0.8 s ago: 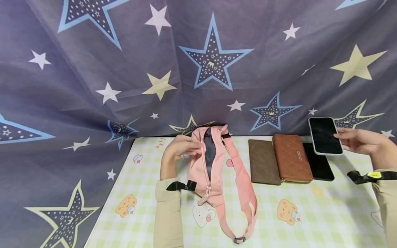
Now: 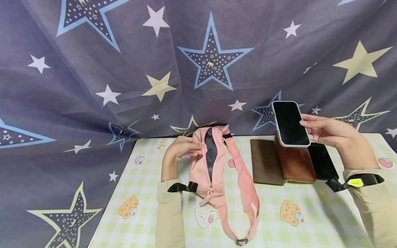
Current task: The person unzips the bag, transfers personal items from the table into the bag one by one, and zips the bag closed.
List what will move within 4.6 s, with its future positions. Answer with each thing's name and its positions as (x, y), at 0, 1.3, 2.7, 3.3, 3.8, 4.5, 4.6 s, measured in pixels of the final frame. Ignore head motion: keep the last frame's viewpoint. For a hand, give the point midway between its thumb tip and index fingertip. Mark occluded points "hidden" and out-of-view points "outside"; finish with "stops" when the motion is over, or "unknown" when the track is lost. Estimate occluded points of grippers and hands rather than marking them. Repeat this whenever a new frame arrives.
smartphone in a white case: (291, 124) (248, 135) (226, 155) (234, 162) (223, 160) (220, 158) (220, 158)
right hand: (294, 120) (248, 127) (226, 145) (231, 155) (222, 150) stops

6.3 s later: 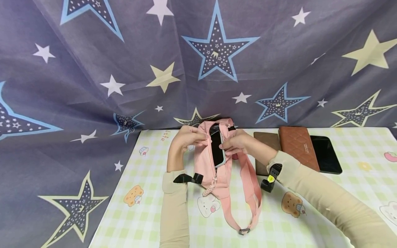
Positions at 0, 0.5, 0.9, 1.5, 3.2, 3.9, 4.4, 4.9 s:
left hand: (202, 136) (205, 137) (204, 135) (205, 136) (199, 139) (196, 139) stops
right hand: (216, 147) (214, 143) (209, 147) (209, 150) (207, 148) (210, 151) stops

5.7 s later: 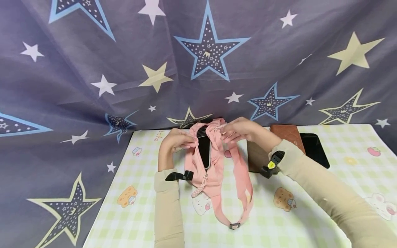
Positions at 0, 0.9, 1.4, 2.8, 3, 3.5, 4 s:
right hand: (217, 131) (287, 117) (300, 126) (309, 139) (307, 140) stops

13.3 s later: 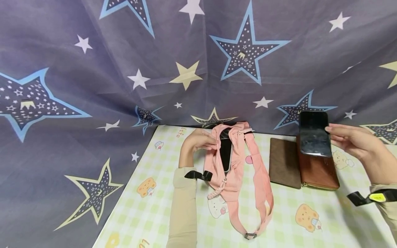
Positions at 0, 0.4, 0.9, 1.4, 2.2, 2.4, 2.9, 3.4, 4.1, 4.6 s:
black smartphone: hidden (286, 136) (266, 143) (252, 146) (240, 153) (238, 153) (235, 156) (234, 158) (232, 157) (230, 155)

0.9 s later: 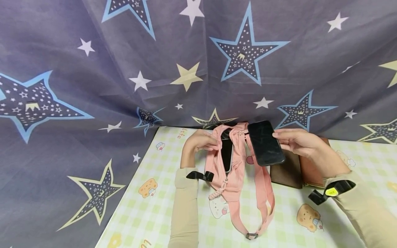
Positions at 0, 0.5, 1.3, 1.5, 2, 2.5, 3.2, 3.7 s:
black smartphone: (266, 143) (252, 146) (240, 153) (239, 154) (235, 156) (235, 158) (233, 157) (231, 155)
right hand: (268, 134) (253, 138) (241, 144) (239, 145) (235, 146) (234, 150) (235, 153) (231, 152)

